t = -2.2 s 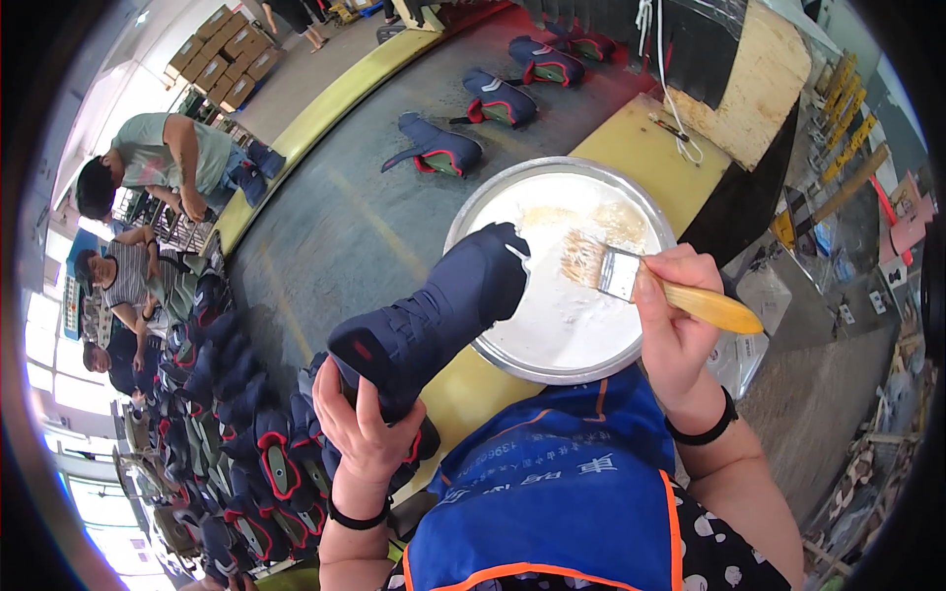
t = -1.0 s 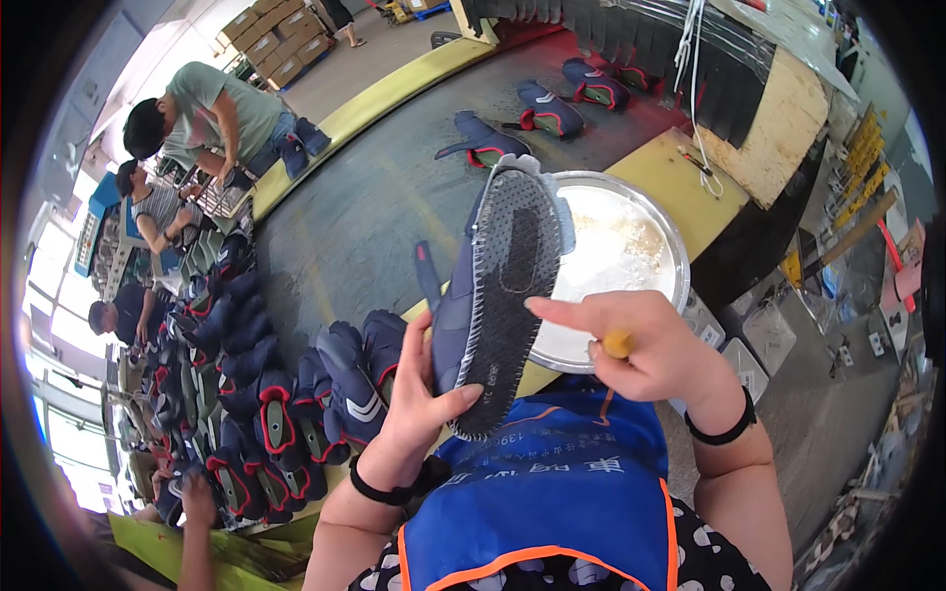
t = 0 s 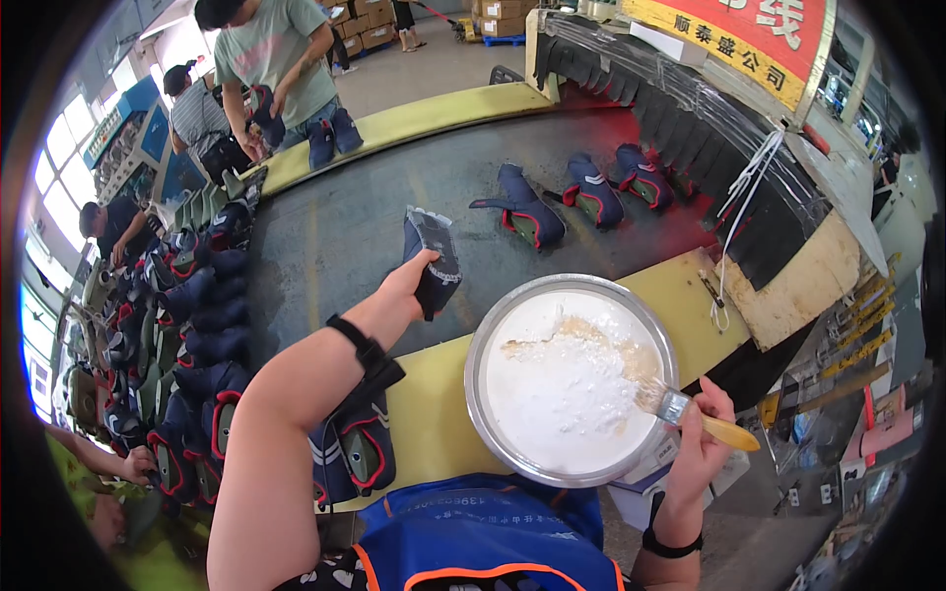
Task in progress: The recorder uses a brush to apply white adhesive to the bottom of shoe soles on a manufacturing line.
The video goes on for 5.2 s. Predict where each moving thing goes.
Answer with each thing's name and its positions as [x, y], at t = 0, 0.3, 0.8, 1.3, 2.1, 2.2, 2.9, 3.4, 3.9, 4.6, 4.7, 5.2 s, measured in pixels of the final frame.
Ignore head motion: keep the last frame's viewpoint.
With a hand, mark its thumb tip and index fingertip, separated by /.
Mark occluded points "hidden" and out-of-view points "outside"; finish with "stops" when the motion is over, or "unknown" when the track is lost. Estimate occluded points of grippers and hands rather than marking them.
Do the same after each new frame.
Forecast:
yellow-handled brush: [692, 415] [706, 411] [704, 404] [682, 395] [670, 409] [674, 421] [634, 433] [638, 423] [604, 396] [571, 438] [542, 474] [571, 451]
navy shoe with red collar: [432, 259] [445, 239] [470, 223] [498, 214] stops
navy shoe with white stripes: [328, 451] [328, 451] [328, 451] [328, 451] [308, 425] [316, 425] [312, 435] [225, 405] [392, 444] [463, 470] [467, 473] [469, 482]
left hand: [436, 252]/[440, 263] [459, 240]/[422, 246] [482, 235]/[470, 237] [242, 389]/[233, 371] [332, 461]/[279, 417] [348, 473]/[294, 427] [338, 493]/[284, 435] [223, 468]/[269, 407] [375, 511]/[365, 426] [427, 504]/[448, 443] [431, 508]/[455, 444] [423, 512]/[455, 456]
right hand: [687, 411]/[698, 385] [711, 403]/[716, 385] [712, 389]/[709, 380] [688, 386]/[683, 386] [686, 399]/[681, 400] [686, 410]/[682, 416] [630, 421]/[639, 425] [638, 406]/[640, 415] [596, 393]/[602, 393] [556, 440]/[558, 432] [532, 483]/[528, 477] [550, 445]/[558, 435]

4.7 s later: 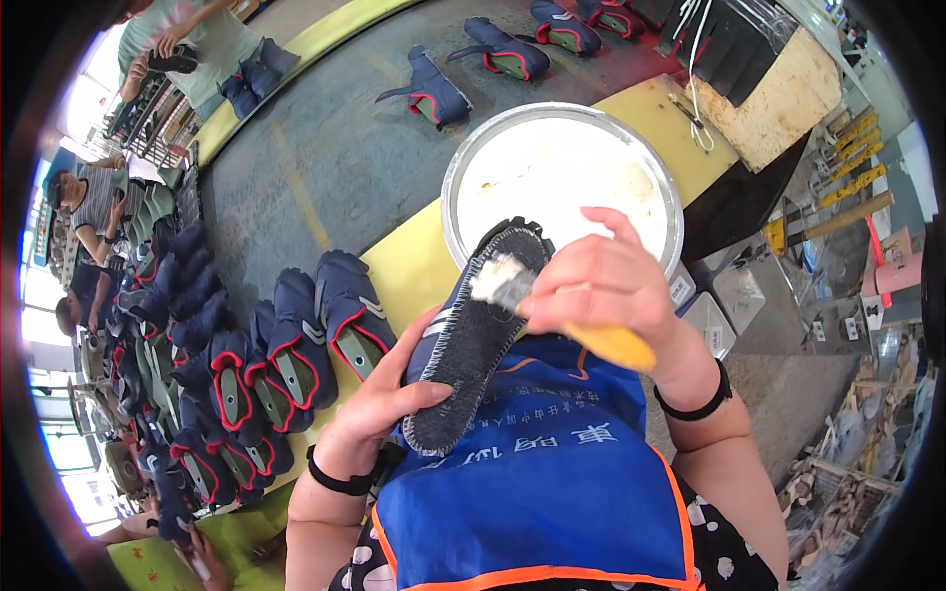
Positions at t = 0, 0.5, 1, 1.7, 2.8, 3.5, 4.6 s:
yellow-handled brush: [559, 310] [584, 274] [589, 246] [565, 299] [583, 233] [655, 248] [663, 238]
navy shoe with white stripes: [473, 337] [483, 347] [486, 347] [461, 319] [479, 341] [396, 130] [399, 116]
navy shoe with white stripes: [353, 313] [353, 313] [353, 313] [353, 313] [353, 313] [353, 313] [384, 296]
left hand: [445, 392]/[453, 312] [436, 400]/[458, 327] [431, 411]/[447, 325] [442, 393]/[421, 295] [436, 407]/[443, 311] [404, 112]/[399, 119] [430, 353]/[366, 331]
right hand: [550, 327]/[543, 317] [558, 275]/[563, 256] [566, 238]/[581, 243] [534, 289]/[557, 303] [550, 231]/[560, 224] [646, 238]/[657, 242] [663, 226]/[663, 234]

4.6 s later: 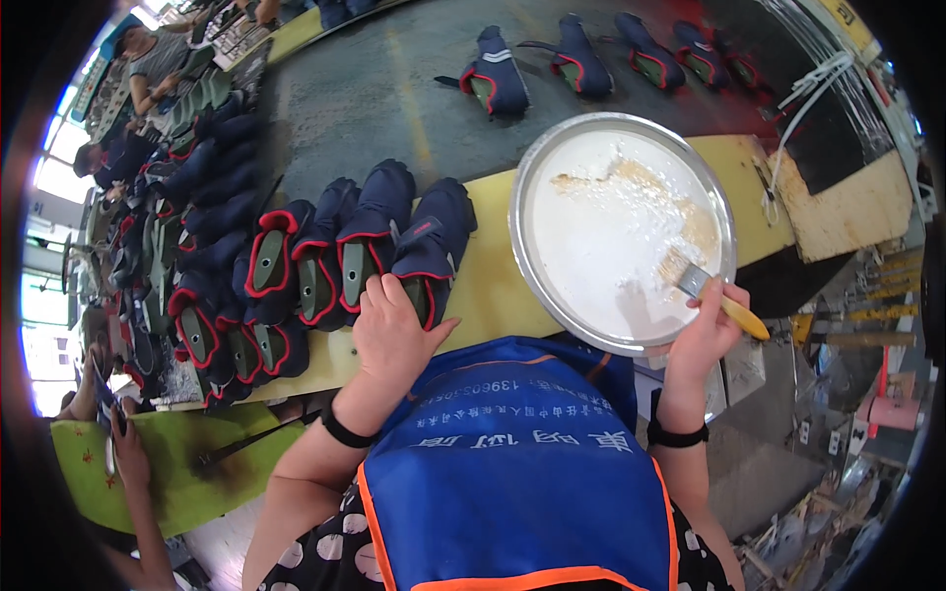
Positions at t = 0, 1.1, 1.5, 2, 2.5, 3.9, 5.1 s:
yellow-handled brush: [712, 293] [668, 270] [698, 280] [599, 347] [618, 293] [675, 252] [591, 300]
navy shoe with white stripes: [430, 251] [456, 266] [426, 280] [522, 334] [507, 349] [517, 319] [498, 280]
left hand: [448, 321]/[393, 278] [457, 319]/[407, 242] [394, 341]/[393, 272] [462, 384]/[491, 293] [434, 381]/[478, 310] [450, 390]/[471, 276] [447, 345]/[463, 257]
right hand: [716, 282]/[713, 288] [648, 261]/[652, 260] [669, 268]/[683, 262] [587, 350]/[588, 340] [593, 293]/[604, 274] [655, 228]/[667, 246] [562, 287]/[582, 295]

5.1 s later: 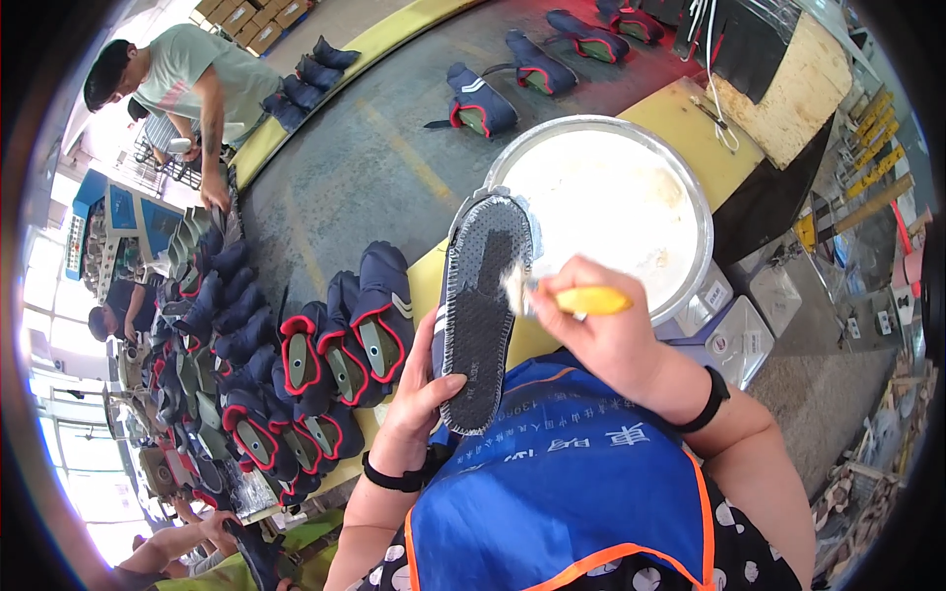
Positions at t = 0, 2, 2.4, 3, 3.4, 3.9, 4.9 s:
yellow-handled brush: [562, 297] [720, 205] [716, 227] [709, 265] [692, 251] [676, 229] [679, 229]
navy shoe with white stripes: [482, 310] [468, 105] stops
navy shoe with white stripes: [253, 428] [256, 434] [243, 421] [453, 297] [470, 296] stops
navy shoe with red collar: [301, 352] [301, 352] [301, 352] [301, 352] [313, 355] [359, 372] [367, 376]
navy shoe with red collar: hidden [237, 391] [237, 391] [237, 391] [237, 391] [237, 391] [232, 354]
left hand: [462, 380]/[457, 303] [283, 434]/[238, 450] [250, 452]/[253, 440] [465, 346]/[413, 312] [319, 361]/[281, 339] [395, 407]/[333, 393] [210, 380]/[203, 386]
right hand: [532, 296]/[554, 296] [720, 188]/[716, 197] [722, 209]/[720, 222] [716, 244]/[720, 265] [699, 232]/[702, 254] [686, 212]/[684, 214] [684, 212]/[687, 225]

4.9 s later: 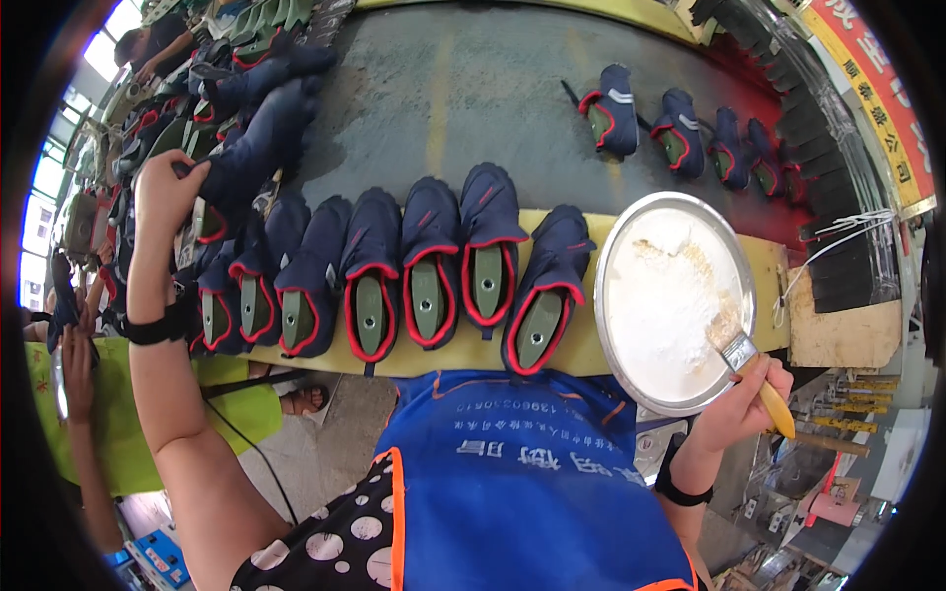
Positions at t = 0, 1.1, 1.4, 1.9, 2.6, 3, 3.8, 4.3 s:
yellow-handled brush: [751, 371] [704, 346] [666, 332] [730, 382] [722, 379] [765, 341] [773, 332] [756, 341]
navy shoe with red collar: [371, 273] [357, 250] [341, 273] [567, 368] [580, 379] [609, 350] [647, 316] [655, 296]
left hand: [202, 166]/[189, 167] [357, 294]/[312, 220] [328, 361]/[380, 286] [577, 411]/[576, 325] [585, 408]/[590, 345] [589, 394]/[603, 302] [608, 375]/[635, 248] [614, 355]/[628, 244]
right hand: [763, 363]/[758, 373] [703, 334]/[708, 333] [656, 327]/[663, 329] [722, 365]/[738, 358] [702, 368]/[719, 359] [756, 324]/[761, 333] [769, 312]/[765, 330] [754, 317]/[753, 336]

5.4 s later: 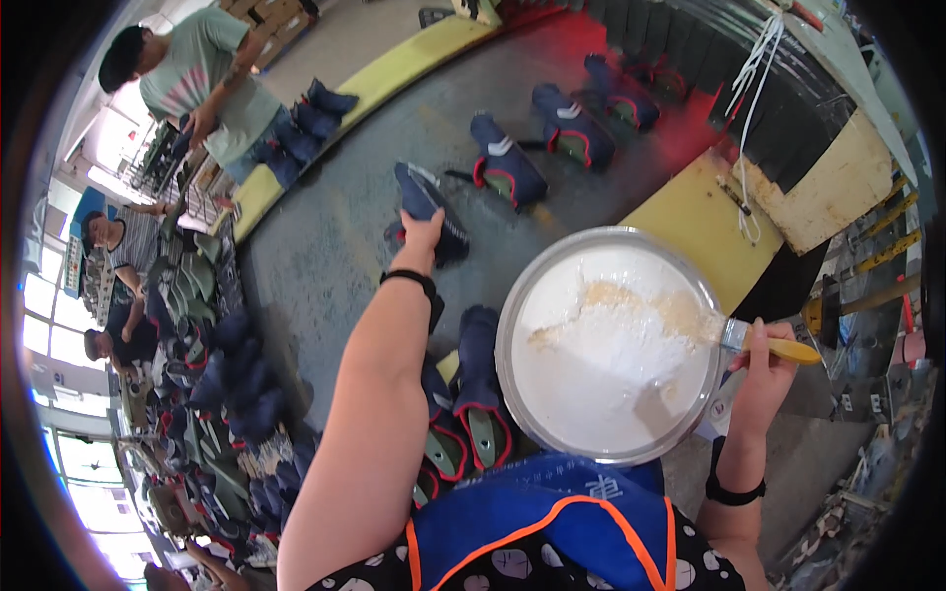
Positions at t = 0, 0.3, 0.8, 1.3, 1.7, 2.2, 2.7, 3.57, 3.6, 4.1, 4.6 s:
yellow-handled brush: [755, 341] [745, 341] [755, 370] [682, 379] [595, 389] [657, 391] [610, 483] [658, 406] [661, 398] [633, 446] [668, 418]
navy shoe with white stripes: [480, 387] [480, 387] [483, 379] [416, 455] [438, 452] [451, 468] [535, 482] [539, 476] [539, 476] [539, 453] [545, 478]
navy shoe with red collar: [429, 211] [451, 210] stops
left hand: [448, 209]/[401, 209] [479, 287]/[433, 260] [509, 419]/[441, 368] [396, 485]/[358, 432] [417, 492]/[399, 464] [439, 511]/[417, 444] [502, 516]/[499, 444] [500, 517]/[491, 438] [501, 516]/[490, 436] [510, 499]/[489, 422] [498, 513]/[505, 439]
right hand: [756, 324]/[758, 337] [753, 325]/[749, 341] [760, 354]/[757, 364] [668, 370]/[674, 368] [585, 393]/[594, 387] [637, 391]/[646, 383] [599, 492]/[595, 490] [647, 395]/[658, 406] [648, 385]/[658, 398] [614, 438]/[628, 450] [638, 418]/[654, 410]

